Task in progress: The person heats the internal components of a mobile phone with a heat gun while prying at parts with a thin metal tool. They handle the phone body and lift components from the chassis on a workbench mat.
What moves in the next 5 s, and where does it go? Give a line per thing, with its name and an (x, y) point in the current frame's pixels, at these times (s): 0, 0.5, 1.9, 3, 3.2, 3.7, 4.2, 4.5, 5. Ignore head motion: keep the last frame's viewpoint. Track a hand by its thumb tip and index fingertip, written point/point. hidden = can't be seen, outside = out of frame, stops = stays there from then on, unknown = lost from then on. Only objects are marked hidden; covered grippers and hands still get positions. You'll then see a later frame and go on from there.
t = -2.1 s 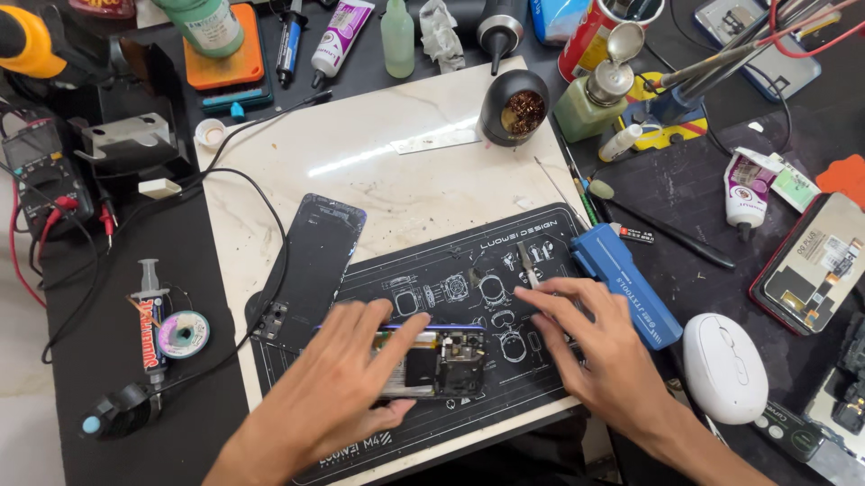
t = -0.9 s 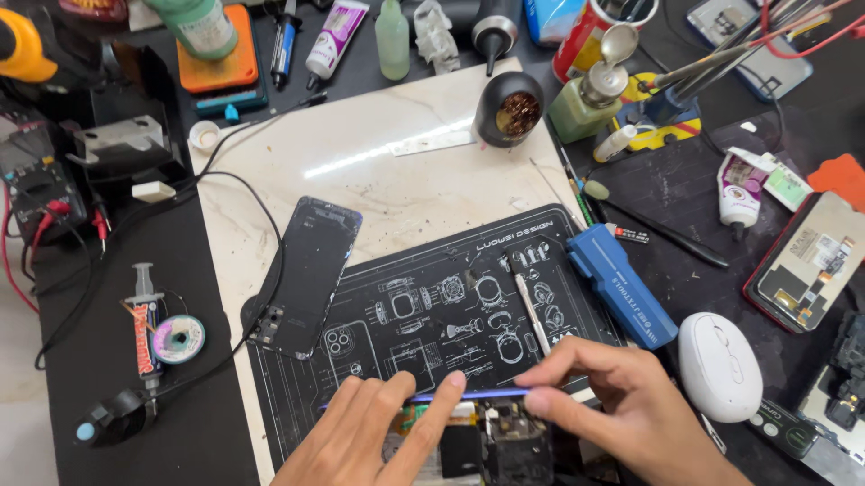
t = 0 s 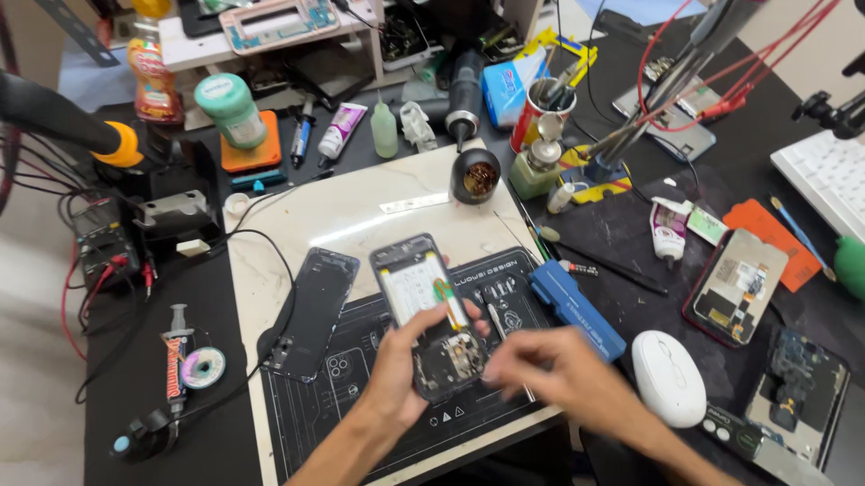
opened phone with purple frame: (431, 317) (380, 301) (368, 288) (372, 289) (375, 289) (375, 288) (376, 287) (383, 289) (401, 300)
blue electric tool with thin metal rod: (577, 309) (573, 301) (584, 381) (582, 384) (583, 383) (568, 394) (581, 385) (578, 386) (561, 393)
left hand: (438, 307)/(464, 305) (335, 270)/(409, 254) (317, 253)/(403, 258) (324, 254)/(405, 258) (326, 252)/(407, 260) (327, 254)/(407, 260) (328, 253)/(407, 260) (335, 255)/(411, 261) (356, 269)/(431, 278)
right hand: (509, 360)/(497, 350) (539, 305)/(556, 258) (549, 411)/(528, 345) (548, 416)/(527, 346) (551, 418)/(529, 346) (537, 429)/(512, 357) (549, 417)/(527, 347) (542, 421)/(522, 349) (526, 423)/(506, 354)

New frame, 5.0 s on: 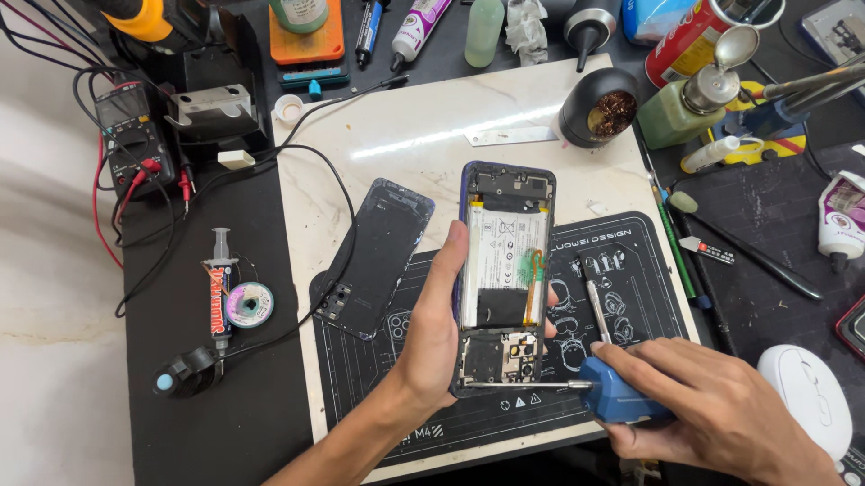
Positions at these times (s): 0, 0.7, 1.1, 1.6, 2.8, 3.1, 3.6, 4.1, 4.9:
opened phone with purple frame: (503, 277) (498, 277) (495, 277) (428, 259) (408, 272) (411, 273) (390, 266) (385, 266) (400, 273)
blue electric tool with thin metal rod: (647, 394) (647, 396) (642, 403) (613, 429) (581, 446) (579, 442) (590, 444) stops
left hand: (454, 229)/(543, 252) (447, 229)/(538, 246) (437, 231)/(532, 245) (347, 248)/(454, 187) (326, 303)/(431, 195) (323, 294)/(431, 190) (297, 286)/(411, 182) (293, 288)/(408, 177) (305, 288)/(422, 187)
right hand: (614, 433)/(604, 350) (618, 434)/(608, 353) (617, 435)/(603, 357) (596, 453)/(592, 378) (551, 452)/(563, 394) (560, 454)/(564, 395) (588, 438)/(572, 397) (593, 440)/(575, 391) (589, 436)/(576, 388)

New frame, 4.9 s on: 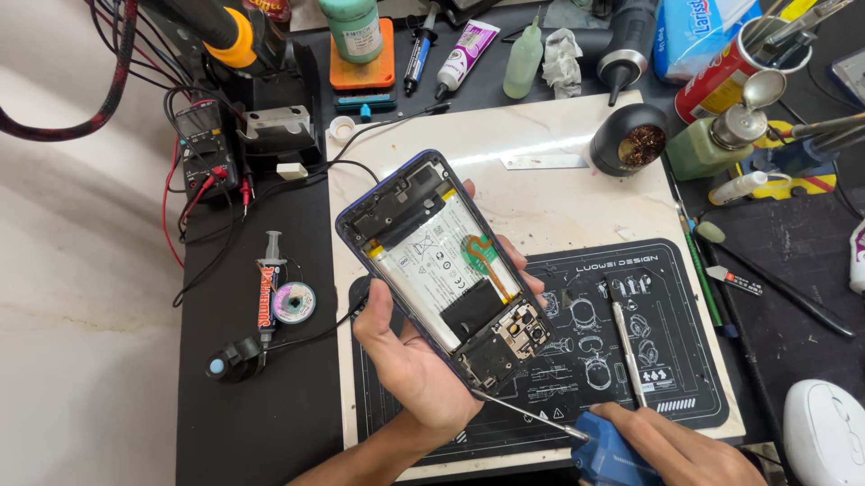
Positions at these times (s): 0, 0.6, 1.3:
opened phone with purple frame: (445, 271) (515, 291) (528, 300)
blue electric tool with thin metal rod: (622, 459) (674, 452) (669, 452)
left hand: (362, 278)/(466, 195) (452, 247)/(552, 247) (479, 247)/(568, 270)
right hand: (615, 454)/(603, 405) (688, 452)/(650, 397) (685, 459)/(645, 397)

